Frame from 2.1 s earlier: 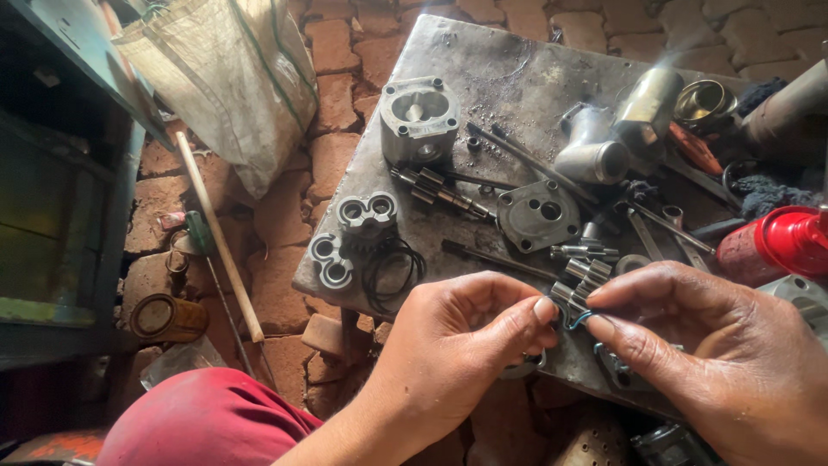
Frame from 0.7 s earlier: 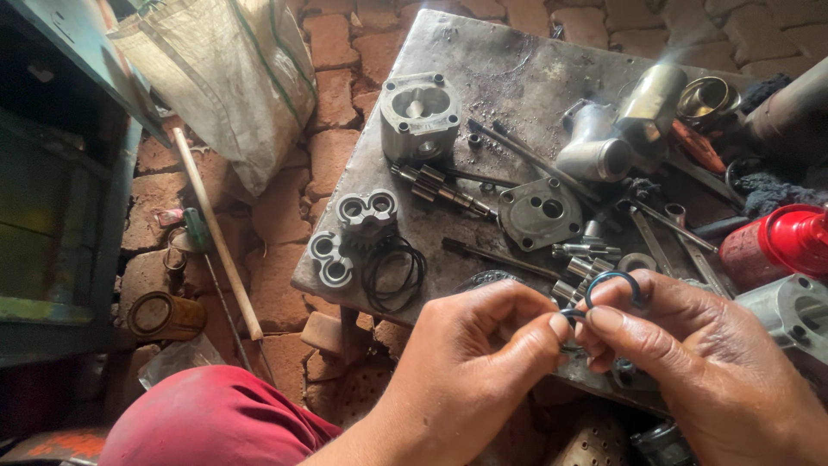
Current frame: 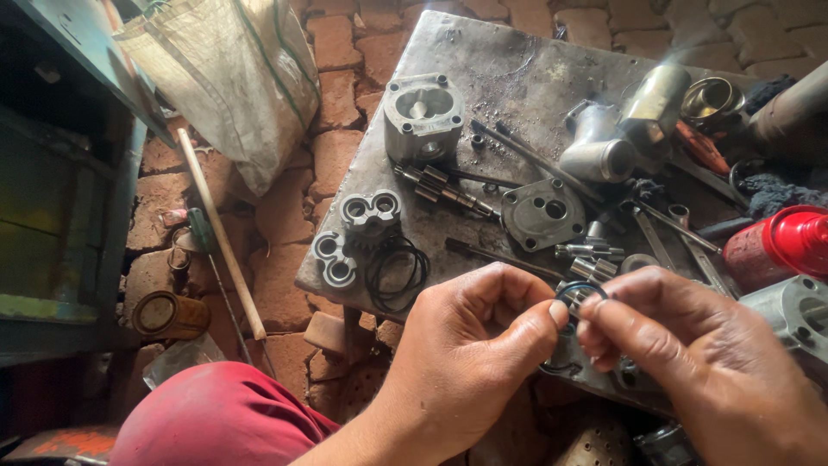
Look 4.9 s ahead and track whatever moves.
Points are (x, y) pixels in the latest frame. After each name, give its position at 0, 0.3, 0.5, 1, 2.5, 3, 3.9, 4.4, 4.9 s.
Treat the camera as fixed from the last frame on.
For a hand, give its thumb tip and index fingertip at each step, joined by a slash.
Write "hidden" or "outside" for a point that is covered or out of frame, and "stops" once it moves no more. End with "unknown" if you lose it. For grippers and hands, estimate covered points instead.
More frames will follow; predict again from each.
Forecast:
black and blue rubber seal: (573, 317) (576, 310) (567, 323) (552, 313) (538, 285) (532, 278) (528, 278) (533, 277) (553, 287)
left hand: (560, 317)/(563, 318) (563, 315)/(566, 317) (555, 307)/(560, 315) (539, 285)/(546, 292) (519, 268)/(526, 267) (516, 261)/(522, 265) (515, 256)/(520, 263) (523, 262)/(528, 265) (536, 274)/(544, 272)
right hand: (606, 322)/(593, 315) (613, 324)/(598, 321) (613, 319)/(596, 315) (574, 364)/(561, 349) (586, 348)/(581, 322) (567, 351)/(561, 325) (555, 332)/(572, 316) (556, 329)/(570, 308) (600, 340)/(580, 326)

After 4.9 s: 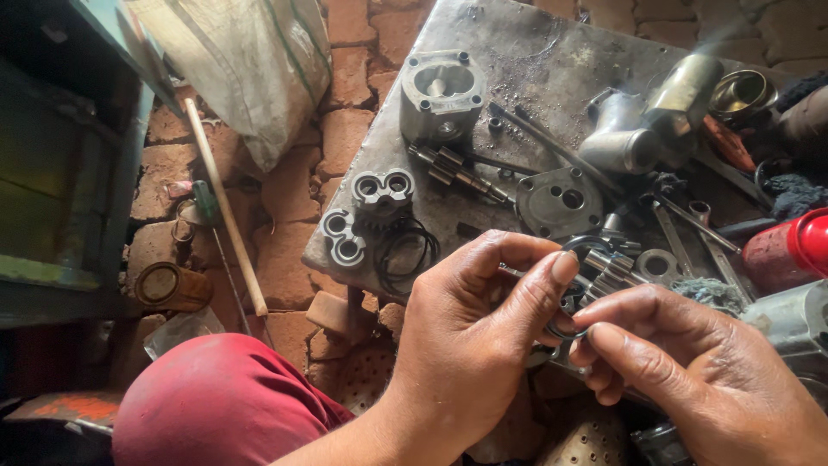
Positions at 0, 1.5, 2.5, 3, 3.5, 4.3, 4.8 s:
black and blue rubber seal: (573, 285) (598, 296) (610, 301) (625, 294) (635, 295) (626, 317) (649, 328)
left hand: (563, 271)/(571, 269) (574, 297)/(589, 296) (585, 305)/(596, 296) (604, 326)/(606, 314) (608, 332)/(618, 336) (622, 339)/(612, 332) (622, 320)/(642, 314)
right hand: (616, 340)/(594, 325) (636, 333)/(621, 327) (634, 337)/(637, 312) (641, 343)/(634, 326) (673, 325)/(639, 296) (650, 355)/(651, 314) (669, 352)/(659, 332)

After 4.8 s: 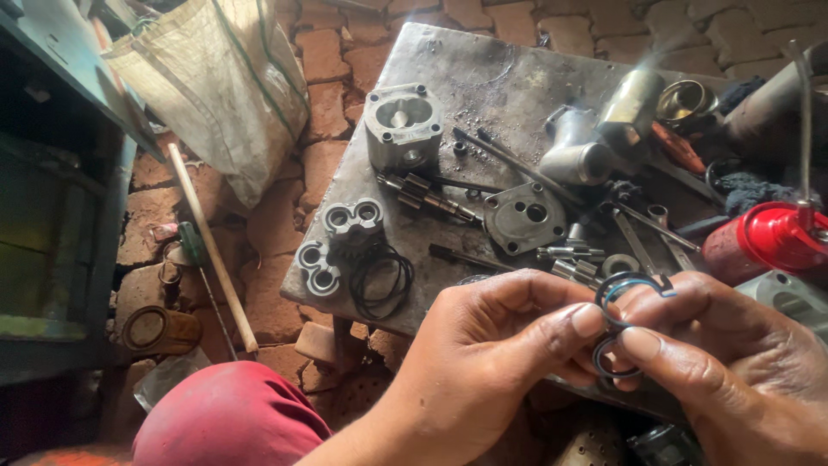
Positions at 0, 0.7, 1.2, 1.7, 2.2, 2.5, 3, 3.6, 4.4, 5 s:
black and blue rubber seal: (618, 326) (597, 328) (603, 333) (593, 342) (593, 340) (580, 345) (600, 334) (589, 320) (587, 334) (563, 308)
left hand: (582, 319)/(605, 313) (587, 332)/(586, 333) (602, 356)/(587, 349) (581, 330)/(578, 335) (580, 331)/(577, 336) (568, 320)/(570, 328) (581, 324)/(582, 333) (578, 335)/(580, 339) (574, 326)/(571, 328) (551, 297)/(551, 312)
right hand: (646, 349)/(635, 330) (621, 363)/(618, 333) (639, 338)/(629, 323) (661, 317)/(631, 305) (637, 334)/(622, 331) (657, 332)/(629, 313) (642, 318)/(630, 318) (643, 314)/(622, 305) (602, 344)/(603, 331) (594, 370)/(587, 357)

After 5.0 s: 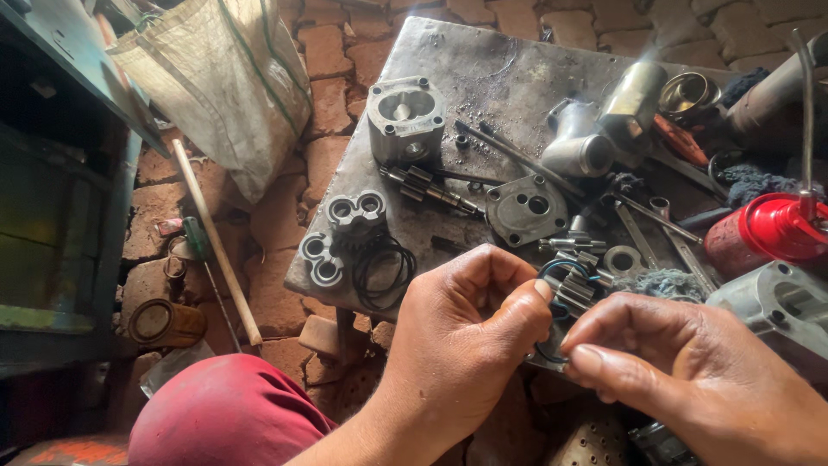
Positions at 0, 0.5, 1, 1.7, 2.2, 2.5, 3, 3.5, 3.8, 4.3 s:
black and blue rubber seal: (559, 300) (559, 307) (565, 297) (578, 291) (562, 286) (538, 293) (511, 291) (531, 314) (513, 316) (503, 312)
left hand: (545, 289)/(545, 305) (548, 295)/(548, 306) (550, 297)/(552, 306) (518, 262)/(521, 261) (525, 308)/(521, 310) (524, 290)/(533, 318) (500, 297)/(504, 317) (495, 321)/(489, 342) (493, 313)/(479, 326) (484, 304)/(467, 318)
right hand: (590, 362)/(583, 349) (592, 358)/(589, 350) (573, 365)/(560, 347) (584, 314)/(582, 308) (570, 312)/(572, 307) (550, 303)/(558, 276) (530, 301)/(537, 282) (579, 330)/(569, 305) (538, 332)/(539, 325) (528, 324)/(532, 320)

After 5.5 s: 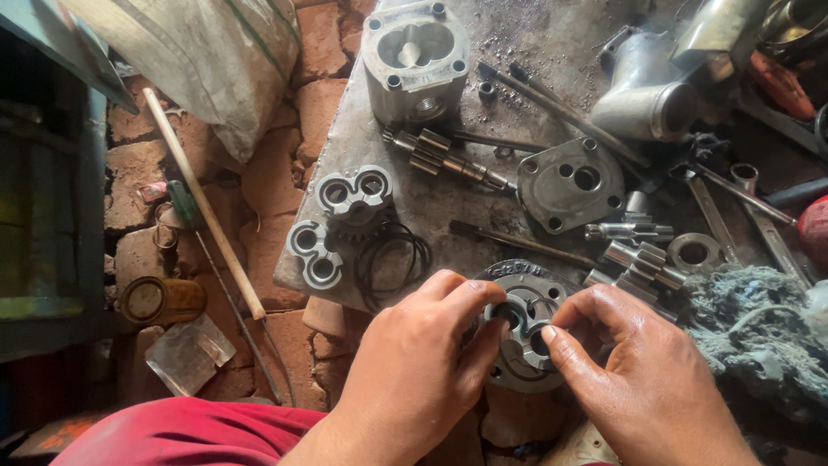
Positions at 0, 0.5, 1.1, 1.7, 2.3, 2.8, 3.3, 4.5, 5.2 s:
black and blue rubber seal: (523, 326) (531, 318) (526, 316) (529, 312) (533, 313) (559, 286) (562, 288) (557, 305) (527, 324)
left hand: (499, 329)/(498, 303) (494, 351)/(505, 297) (497, 335)/(502, 297) (501, 329)/(499, 296) (497, 336)/(497, 295) (528, 333)/(503, 281) (515, 311)/(495, 291) (494, 291)/(486, 292) (497, 307)/(488, 297)
right hand: (550, 338)/(562, 335) (530, 345)/(546, 309) (535, 341)/(544, 315) (539, 335)/(543, 309) (552, 340)/(553, 319) (592, 313)/(589, 295) (594, 323)/(595, 302) (592, 337)/(592, 317) (543, 350)/(545, 333)

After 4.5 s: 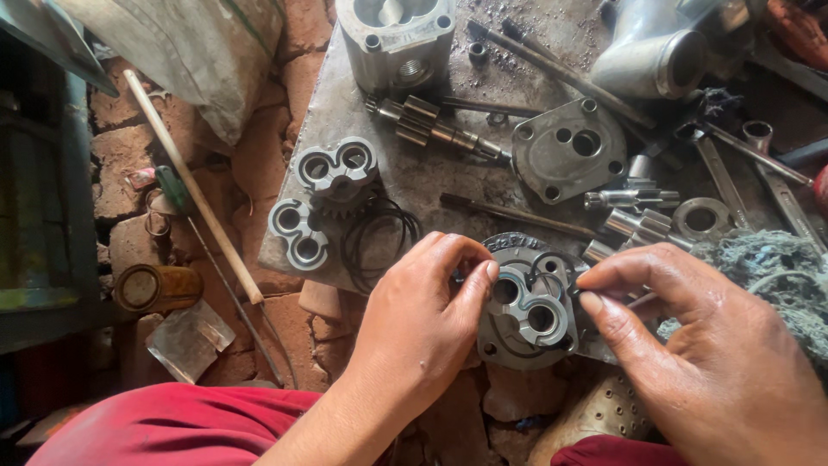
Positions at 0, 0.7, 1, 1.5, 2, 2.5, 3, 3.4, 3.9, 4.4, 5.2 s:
black and blue rubber seal: (559, 277) (528, 298) (526, 298) (527, 300) (522, 306) (524, 302) (530, 308) (535, 321) (547, 333) (555, 365) (547, 414)
figure-eight metal bushing block: (524, 306) (517, 306) (517, 306) (519, 308) (517, 313) (518, 308) (528, 317) (532, 329) (548, 344) (557, 371) (549, 433)
left hand: (488, 267)/(481, 268) (493, 283)/(484, 273) (491, 282)/(483, 274) (492, 281)/(482, 278) (505, 293)/(474, 278) (514, 303)/(477, 271) (504, 293)/(494, 268) (527, 299)/(501, 268) (564, 371)/(556, 315) (594, 451)/(580, 374) outside/(552, 404)
right hand: (595, 309)/(595, 288) (544, 324)/(547, 307) (542, 321)/(544, 304) (537, 316)/(544, 310) (541, 314)/(547, 306) (535, 301)/(532, 298) (542, 350)/(562, 308) (534, 373)/(551, 313) (591, 387)/(582, 309) (617, 383)/(581, 322) outside/(601, 363)

